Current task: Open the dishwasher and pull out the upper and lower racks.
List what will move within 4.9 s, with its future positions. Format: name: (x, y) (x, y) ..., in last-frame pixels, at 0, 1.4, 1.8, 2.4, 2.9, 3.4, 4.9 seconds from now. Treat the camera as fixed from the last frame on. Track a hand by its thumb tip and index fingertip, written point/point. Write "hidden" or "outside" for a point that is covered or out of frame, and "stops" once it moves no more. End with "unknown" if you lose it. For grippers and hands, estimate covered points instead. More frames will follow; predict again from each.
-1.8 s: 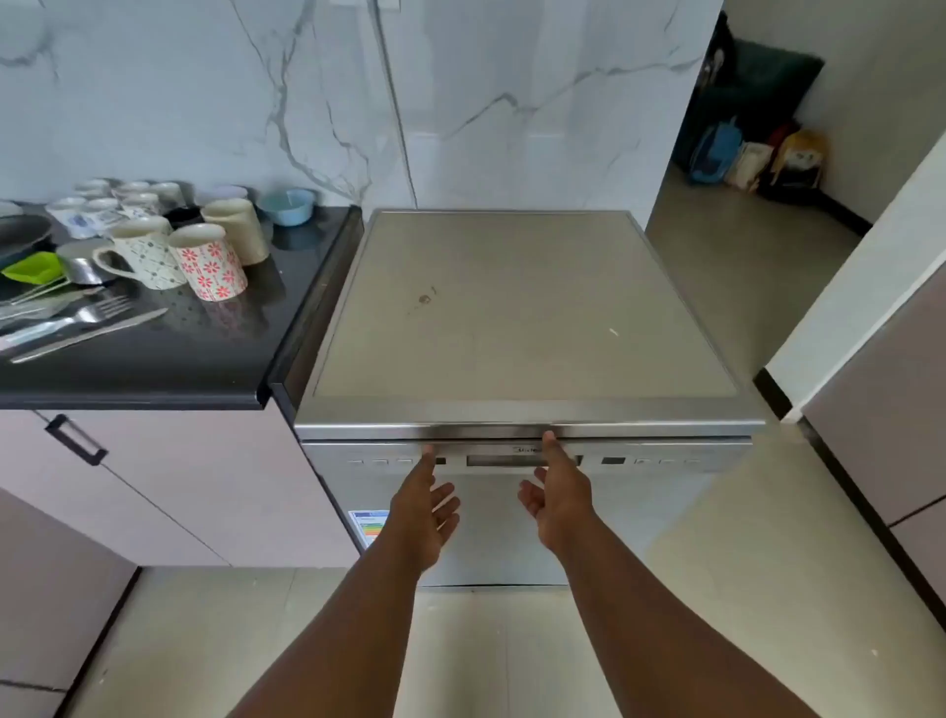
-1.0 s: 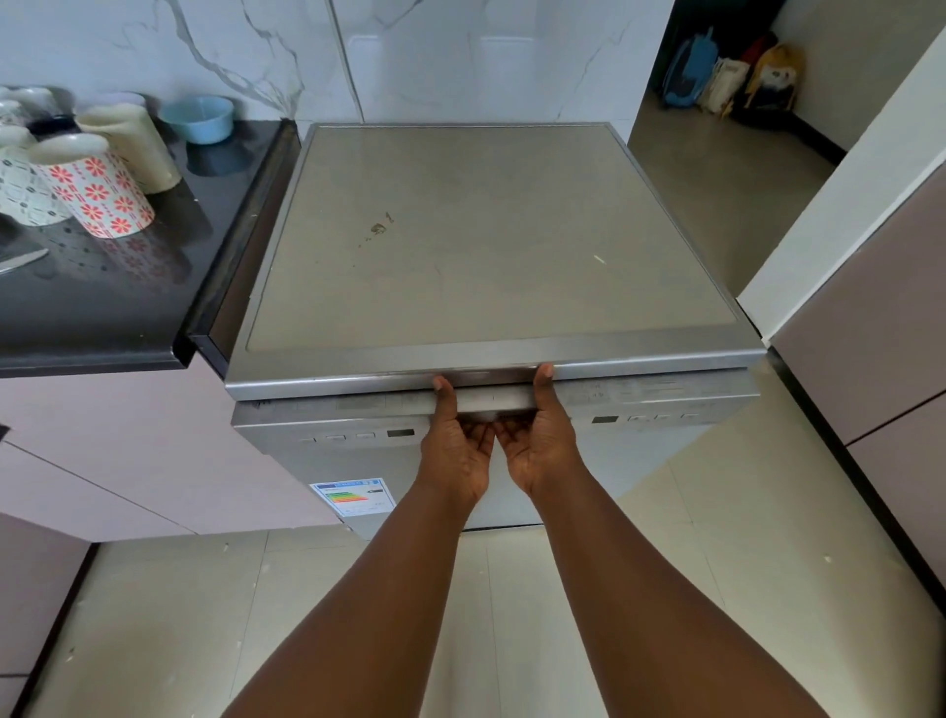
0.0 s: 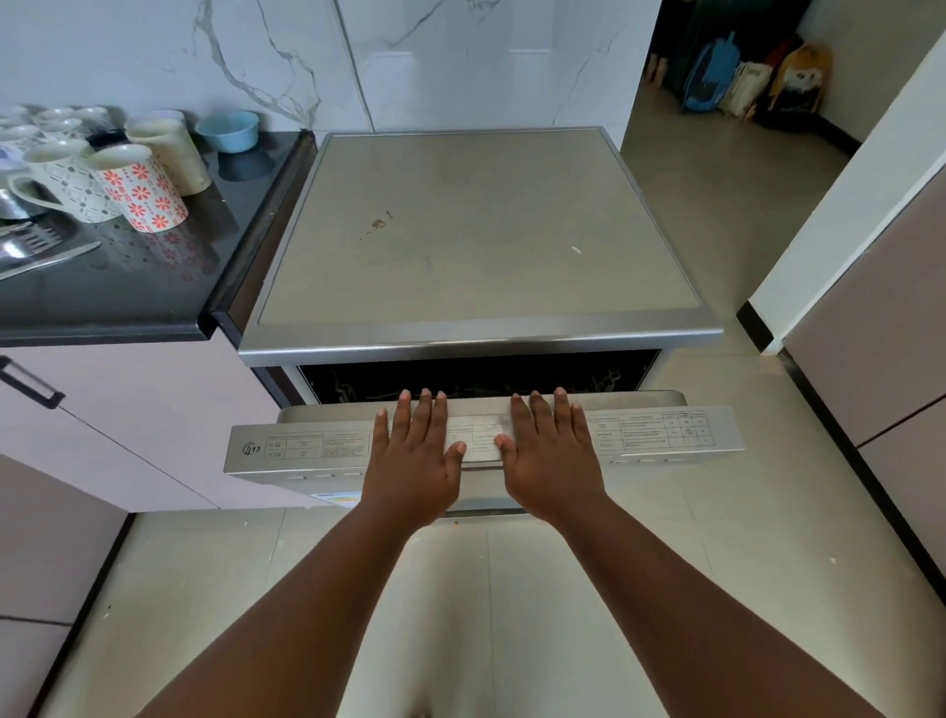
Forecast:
silver dishwasher door: (485, 462) (485, 591) (488, 635) (491, 666) (486, 655) (486, 632) (485, 636)
left hand: (459, 441)/(436, 388) (478, 695)/(454, 558) outside/(454, 625) outside outside outside outside/(453, 706)
right hand: (507, 438)/(518, 388) (509, 662)/(513, 572) outside/(513, 637) outside outside outside outside

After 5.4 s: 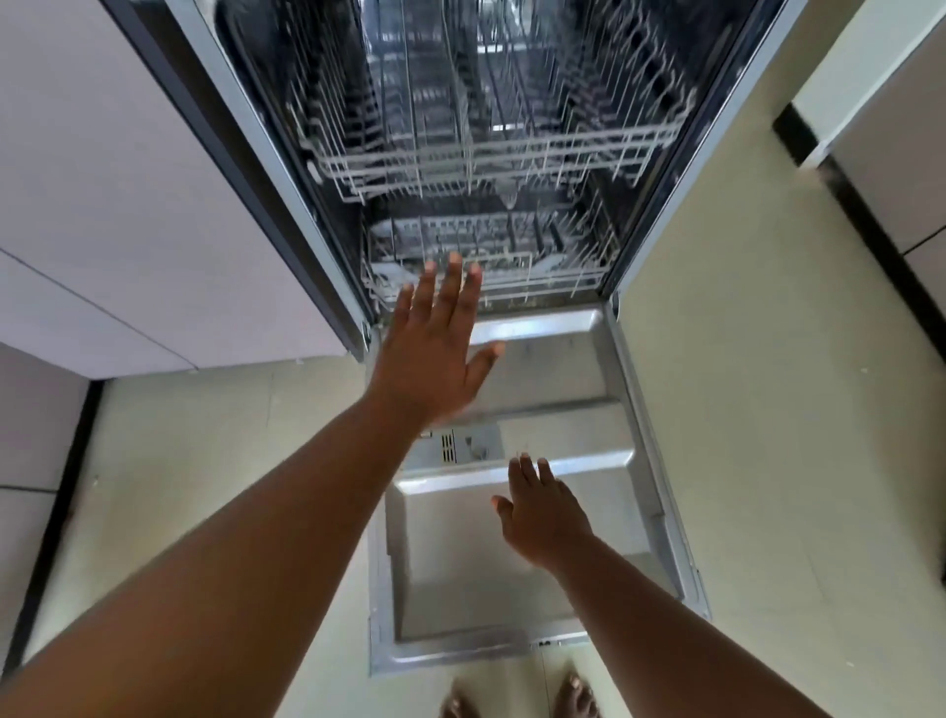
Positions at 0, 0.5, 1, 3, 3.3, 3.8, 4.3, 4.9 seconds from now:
lower wire dish rack: (495, 255) (495, 255) (495, 255) hidden (513, 441) stops
left hand: (496, 342)/(469, 267) outside unknown
right hand: (498, 492)/(513, 455) (497, 371)/(517, 339) unknown

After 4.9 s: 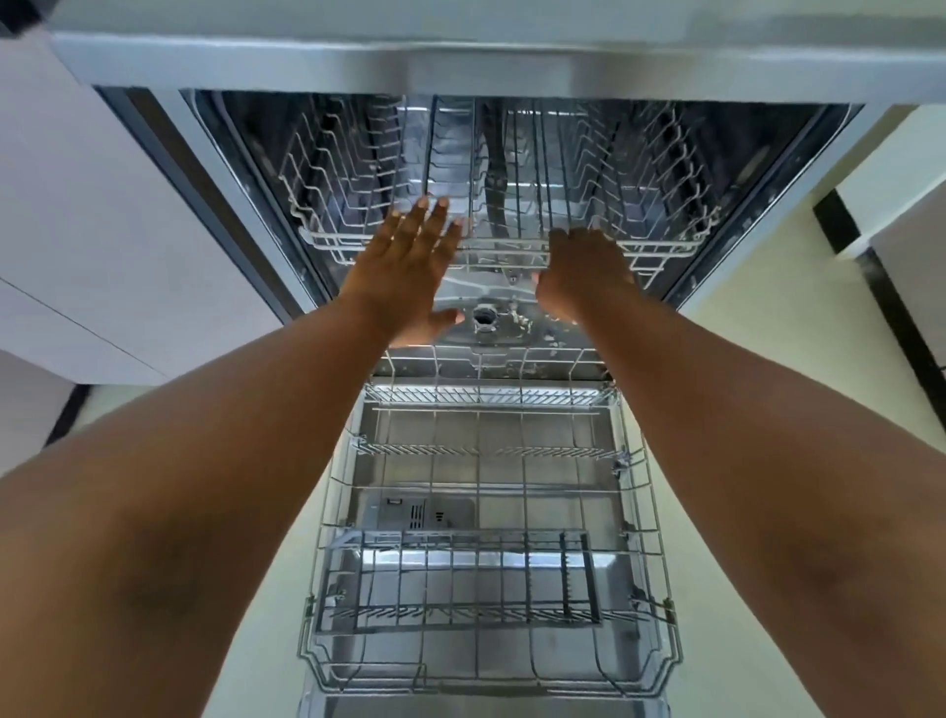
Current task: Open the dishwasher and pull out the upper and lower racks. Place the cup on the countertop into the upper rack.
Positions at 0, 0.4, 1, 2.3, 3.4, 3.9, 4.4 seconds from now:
upper wire dish rack: (495, 170) (491, 178) (496, 227) (505, 390) (149, 95) stops
left hand: (463, 307)/(455, 211) (462, 298)/(427, 239) (451, 390)/(423, 342) (430, 642)/(410, 654) outside unknown
right hand: (548, 273)/(562, 228) (571, 270)/(556, 257) (576, 367)/(559, 349) (621, 675)/(598, 652) outside outside outside

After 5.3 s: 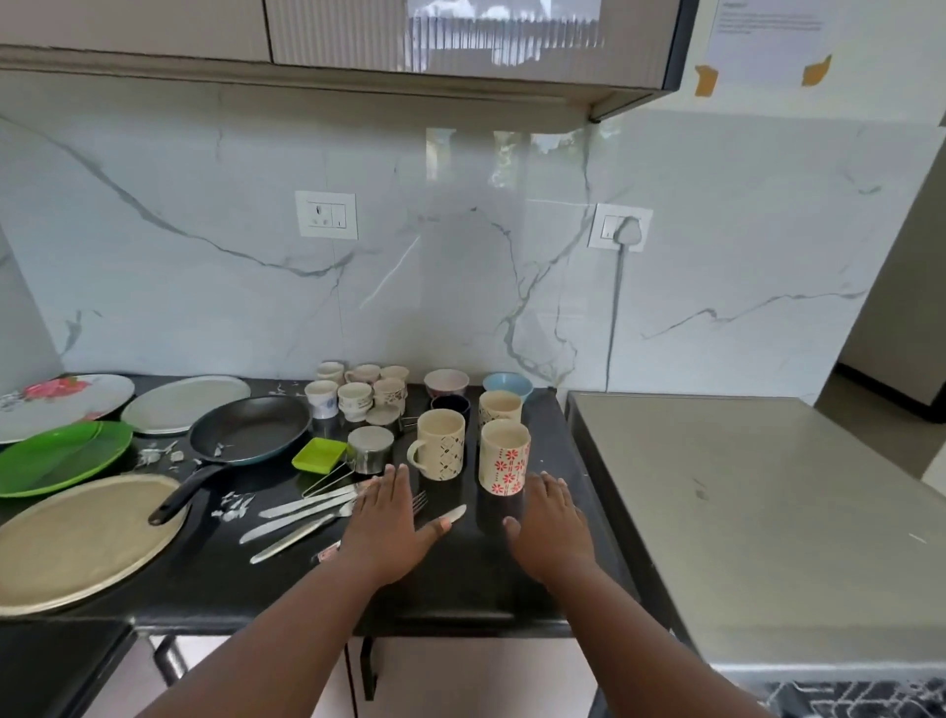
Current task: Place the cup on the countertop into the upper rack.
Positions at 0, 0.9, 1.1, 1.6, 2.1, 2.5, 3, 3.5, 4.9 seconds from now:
white mug with red flowers: (504, 457) (505, 451) (503, 456) (502, 462) (506, 457) (542, 450) (769, 518) outside outside
cream mug with lattice pattern: (440, 444) (445, 439) (445, 441) (450, 441) (460, 436) (492, 435) (684, 483) outside outside
left hand: (446, 514)/(399, 458) (452, 459)/(430, 422) (449, 462)/(434, 426) (451, 463)/(441, 431) (450, 425)/(458, 428) (470, 405)/(494, 419) (664, 438)/(706, 476) outside outside
right hand: (505, 515)/(530, 465) (475, 470)/(518, 445) (473, 471)/(517, 446) (472, 474)/(515, 453) (476, 463)/(521, 448) (510, 442)/(550, 443) (728, 505)/(761, 512) outside outside

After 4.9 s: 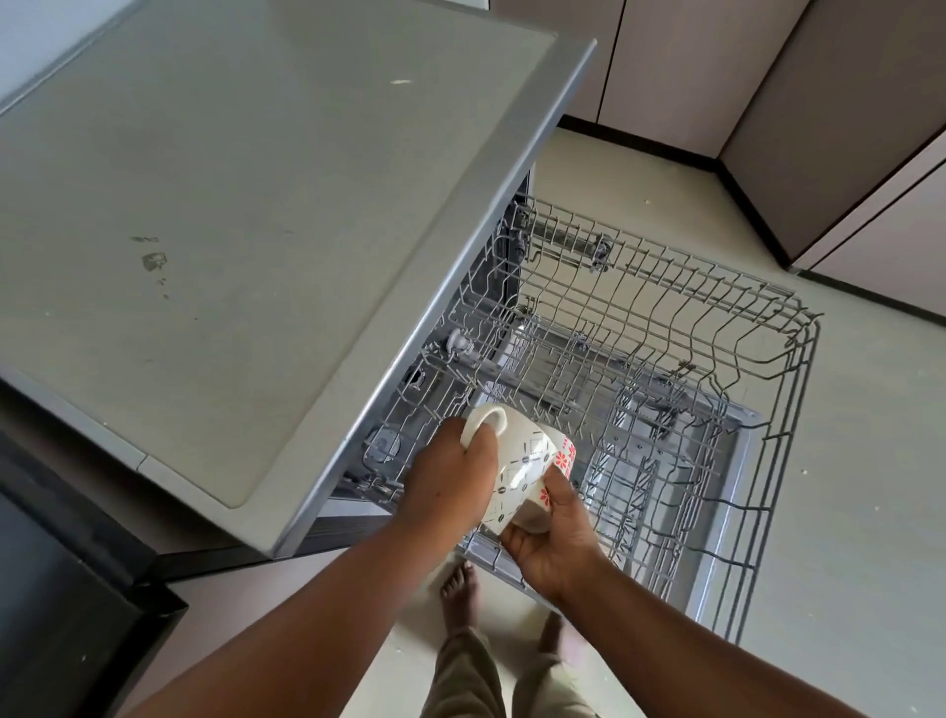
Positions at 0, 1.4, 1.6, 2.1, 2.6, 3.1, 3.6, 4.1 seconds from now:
white mug with red flowers: (547, 474) (530, 486) (507, 495) (481, 480) (471, 497) (482, 499) stops
cream mug with lattice pattern: (506, 465) (441, 454) (440, 453) (436, 456) (435, 461) (427, 465) stops
left hand: (481, 416)/(486, 433) (475, 473)/(420, 433) (474, 475)/(420, 428) (450, 480)/(427, 426) (440, 489)/(437, 413) (460, 492)/(438, 411) (428, 545)/(426, 498) outside
right hand: (531, 465)/(509, 473) (516, 531)/(557, 460) (498, 534)/(527, 457) (461, 513)/(482, 447) (449, 528)/(472, 458) (476, 539)/(506, 443) (426, 529)/(396, 422) outside

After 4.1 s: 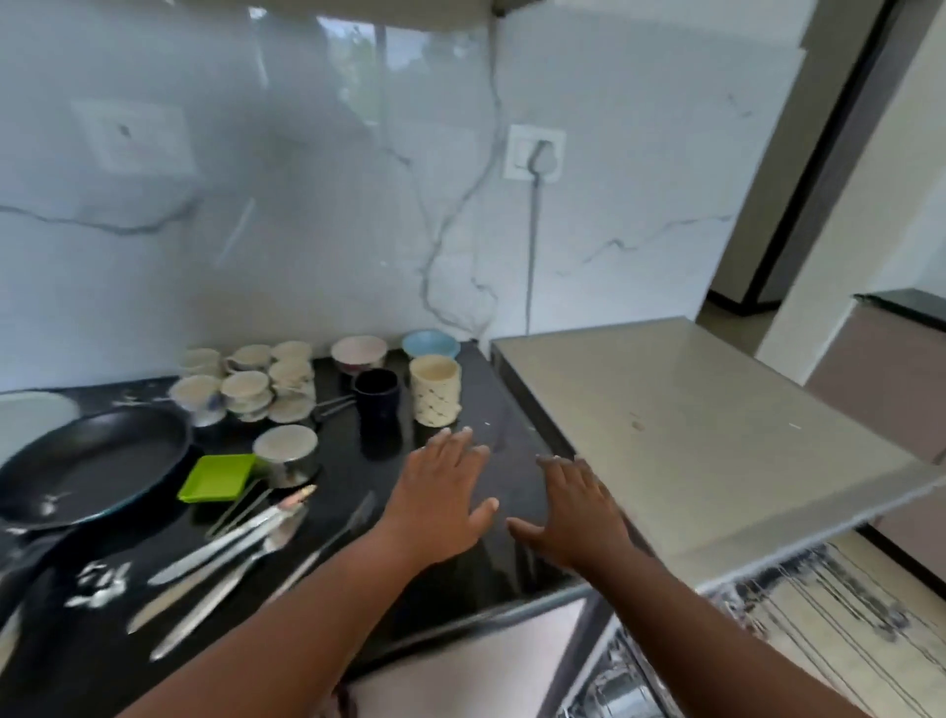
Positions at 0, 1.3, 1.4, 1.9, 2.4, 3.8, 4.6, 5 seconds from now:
cream mug with lattice pattern: (435, 389) (434, 382) (434, 382) (530, 392) (910, 630) outside outside outside
dark navy mug: (377, 397) (375, 390) (376, 392) (459, 371) (756, 528) outside outside outside
left hand: (498, 494)/(485, 436) (404, 408)/(361, 386) (404, 407)/(360, 386) (484, 392)/(446, 352) (782, 569)/(745, 505) outside outside outside/(803, 663)
right hand: (505, 514)/(539, 448) (419, 408)/(446, 376) (418, 408)/(443, 378) (515, 404)/(520, 378) outside/(876, 623) outside outside outside/(819, 662)

